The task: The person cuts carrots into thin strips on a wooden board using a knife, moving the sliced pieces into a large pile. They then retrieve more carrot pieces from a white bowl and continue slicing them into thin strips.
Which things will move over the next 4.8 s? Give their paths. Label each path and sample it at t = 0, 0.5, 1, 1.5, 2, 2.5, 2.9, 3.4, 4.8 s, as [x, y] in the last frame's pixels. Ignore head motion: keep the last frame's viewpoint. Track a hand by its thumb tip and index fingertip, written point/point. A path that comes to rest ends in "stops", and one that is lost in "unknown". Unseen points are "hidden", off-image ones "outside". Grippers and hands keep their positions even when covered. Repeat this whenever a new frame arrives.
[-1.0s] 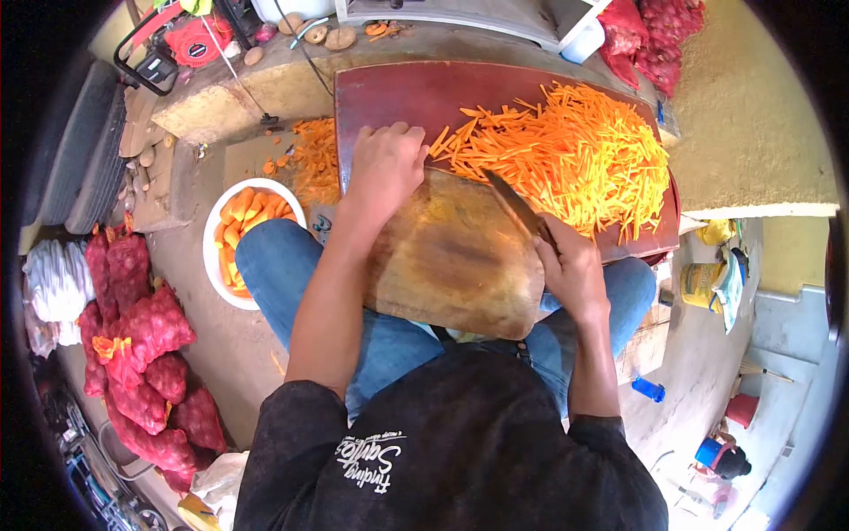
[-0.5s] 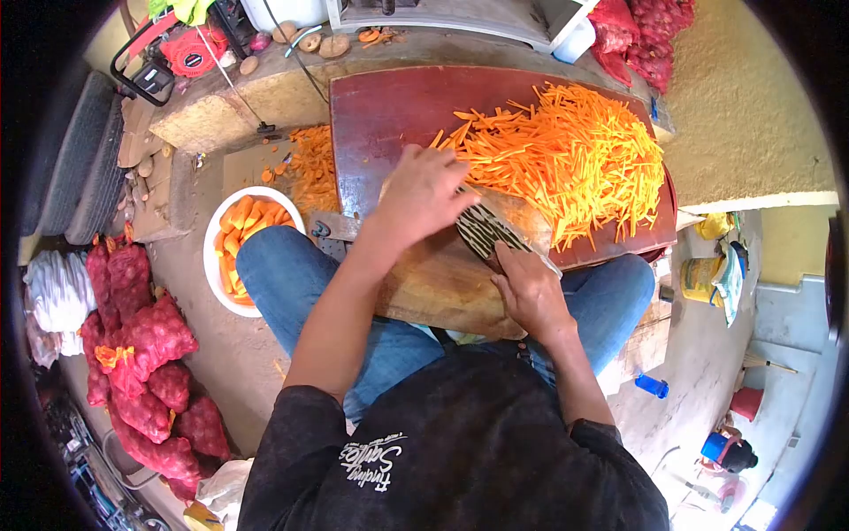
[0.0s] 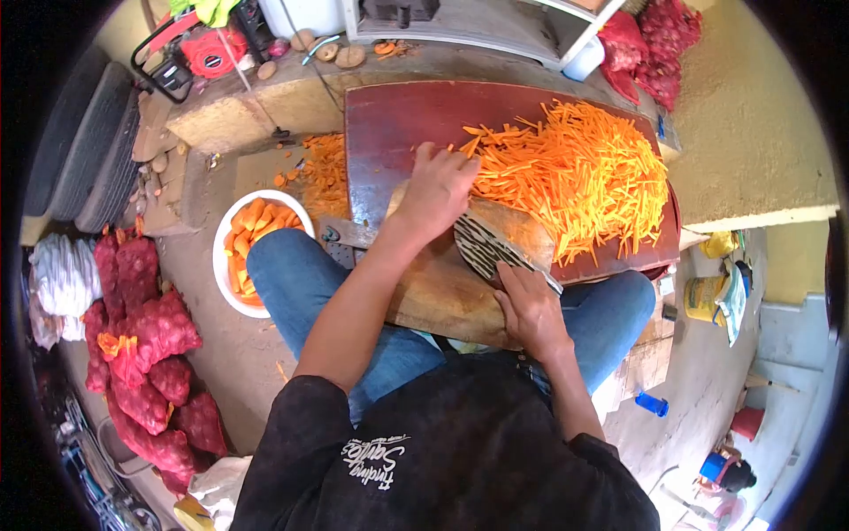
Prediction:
kitchen knife with patterned blade: [491, 251] [489, 254] [488, 245] [486, 240] [485, 239] [486, 235] [519, 275] [502, 274] [458, 219]
peeled carrot: hidden hidden hidden hidden hidden [265, 209] [448, 252] [452, 247] [453, 241]
left hand: [465, 185]/[472, 168] [480, 214]/[476, 196] [247, 156]/[240, 152] [259, 260]/[244, 259] [252, 255]/[241, 255] [268, 243]/[251, 212] [439, 274]/[437, 251] [449, 272]/[464, 247] [451, 266]/[462, 241]
right hand: [502, 294]/[502, 264] [506, 295]/[504, 262] [504, 289]/[504, 256] [497, 285]/[502, 250] [497, 285]/[503, 251] [507, 284]/[507, 252] [536, 314]/[541, 283] [520, 321]/[525, 282] [476, 260]/[472, 231]

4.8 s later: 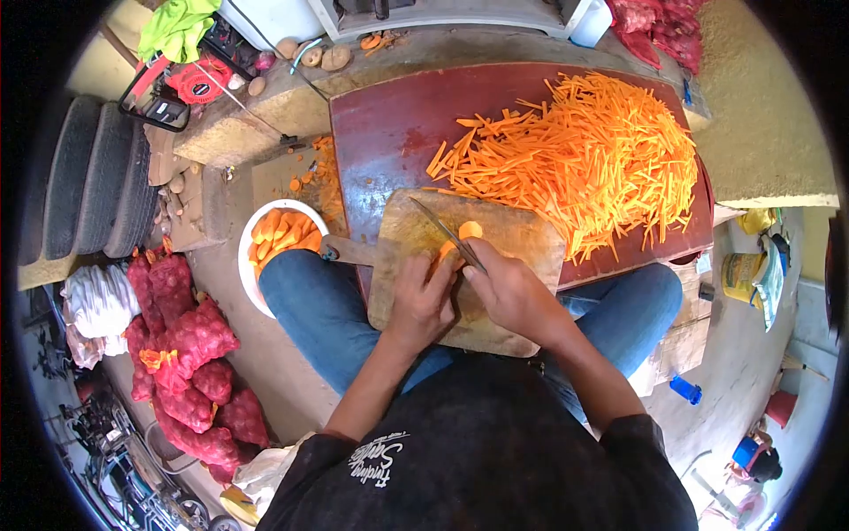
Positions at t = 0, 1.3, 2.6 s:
kitchen knife with patterned blade: [447, 232] [473, 251] [449, 296]
peeled carrot: [447, 254] [447, 261] [437, 278]
left hand: [448, 279]/[455, 254] [445, 281]/[445, 257] [426, 294]/[418, 281]
right hand: [468, 276]/[465, 243] [501, 300]/[498, 268] [477, 334]/[473, 306]

